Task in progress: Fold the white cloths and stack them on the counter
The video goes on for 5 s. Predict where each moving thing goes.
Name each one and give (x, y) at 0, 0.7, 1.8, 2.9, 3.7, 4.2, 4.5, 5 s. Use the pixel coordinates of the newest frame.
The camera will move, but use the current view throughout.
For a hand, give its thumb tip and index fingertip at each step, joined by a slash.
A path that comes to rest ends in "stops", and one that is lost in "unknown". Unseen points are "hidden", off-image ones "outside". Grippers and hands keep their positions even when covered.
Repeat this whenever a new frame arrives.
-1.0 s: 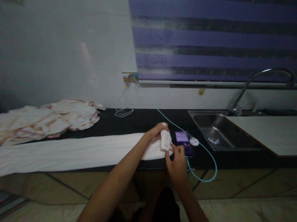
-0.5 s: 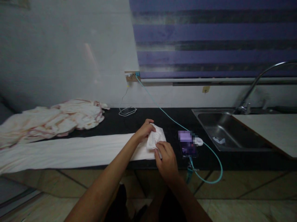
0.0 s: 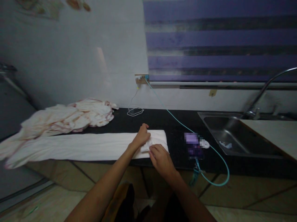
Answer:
white cloth with pink trim: (95, 147) (94, 147) (107, 144) (106, 148) (95, 149) stops
left hand: (148, 136)/(149, 128) (140, 138)/(142, 130) (162, 139)/(154, 132) (159, 134)/(163, 132) (135, 129)/(140, 135) (133, 131)/(138, 134) unknown
right hand: (150, 153)/(147, 152) (159, 148)/(157, 141) (171, 139)/(172, 140) (172, 125)/(175, 127) (142, 127)/(145, 126) (131, 136)/(135, 134) (130, 138)/(134, 137) (141, 139)/(141, 137)

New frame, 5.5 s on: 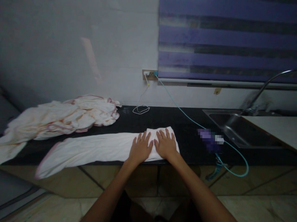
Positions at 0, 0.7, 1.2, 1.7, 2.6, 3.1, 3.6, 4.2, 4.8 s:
white cloth with pink trim: (114, 147) (127, 145) (139, 145) (140, 144) (139, 145) (141, 144) (134, 146) (131, 145) (130, 146)
left hand: (151, 142)/(150, 134) (167, 142)/(164, 133) (177, 144)/(173, 134) (175, 142)/(170, 134) (196, 166)/(184, 143) (192, 147)/(191, 138) unknown
right hand: (155, 140)/(157, 132) (170, 140)/(171, 132) (180, 142)/(180, 134) (204, 148)/(207, 147) (201, 149)/(203, 151) (189, 138)/(189, 139) (173, 138)/(174, 136) (173, 147)/(171, 142) (166, 151)/(164, 143)

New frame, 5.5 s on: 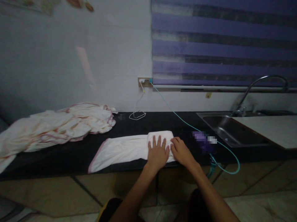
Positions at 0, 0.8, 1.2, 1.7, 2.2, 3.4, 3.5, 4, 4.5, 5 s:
white cloth with pink trim: (135, 149) (144, 144) (145, 143) (143, 144) (145, 143) stops
left hand: (168, 147)/(166, 139) (173, 144)/(171, 137) (174, 143)/(171, 136) (170, 144)/(167, 136) (171, 144)/(167, 136) unknown
right hand: (172, 145)/(170, 142) (180, 128)/(183, 126) (181, 133)/(185, 130) (179, 135)/(184, 132) (181, 134)/(186, 131) (185, 141)/(189, 135) (185, 142)/(190, 136) (183, 140)/(187, 134) (186, 143)/(191, 137) (183, 139)/(186, 133)

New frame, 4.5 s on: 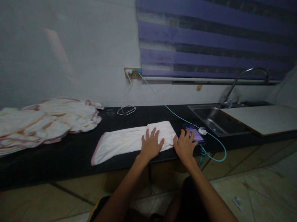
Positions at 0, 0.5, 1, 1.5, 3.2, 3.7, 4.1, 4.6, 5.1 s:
white cloth with pink trim: (135, 139) (135, 139) (135, 139) (134, 139) (150, 133) (153, 130) (145, 132) (146, 133) (147, 133)
right hand: (177, 136)/(182, 131) (174, 133)/(177, 127) (174, 132)/(179, 126) (173, 132)/(178, 124) (150, 120)/(151, 115) (153, 132)/(153, 126) (135, 143)/(140, 133) (136, 145)/(139, 133) (136, 146)/(142, 132)

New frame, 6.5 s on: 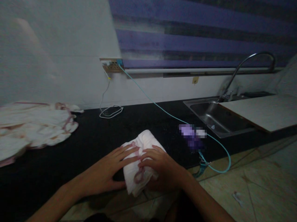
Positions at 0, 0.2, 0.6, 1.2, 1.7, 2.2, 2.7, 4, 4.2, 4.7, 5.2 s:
white cloth with pink trim: (142, 159) (142, 158) (151, 152) (144, 140) (151, 122) (152, 116) (153, 116) (161, 105) stops
left hand: (126, 183)/(141, 158) (129, 171)/(144, 153) (143, 162)/(145, 159) (139, 134)/(142, 126) (146, 116)/(145, 115) (145, 106)/(140, 101) (150, 117)/(156, 115) (156, 100)/(156, 102) (153, 102)/(154, 104) (152, 114)/(152, 116) (147, 124)/(150, 122)
right hand: (148, 185)/(138, 170) (143, 190)/(138, 160) (157, 169)/(149, 154) (154, 125)/(155, 124) (144, 124)/(144, 117) (143, 122)/(146, 117) (147, 116)/(147, 116) (149, 122)/(149, 122) (152, 121)/(152, 121) (153, 120)/(153, 121) (148, 123)/(149, 125)

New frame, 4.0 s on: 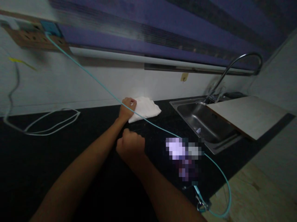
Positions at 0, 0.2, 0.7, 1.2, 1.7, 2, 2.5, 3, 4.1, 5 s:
left hand: (135, 102)/(135, 104) (131, 105)/(132, 107) (128, 126)/(129, 128) (118, 146)/(124, 141) (120, 150)/(123, 148) (120, 152)/(122, 150) (112, 150)/(117, 149) (77, 150)/(79, 149) outside (80, 166)/(92, 157)
right hand: (122, 140)/(124, 138) (127, 137)/(128, 136) (129, 137)/(129, 136) (122, 143)/(122, 143) (123, 150)/(122, 152) (124, 152)/(123, 151) (122, 150)/(121, 149) (122, 150)/(120, 148) (118, 151)/(117, 152) (114, 155)/(114, 150)

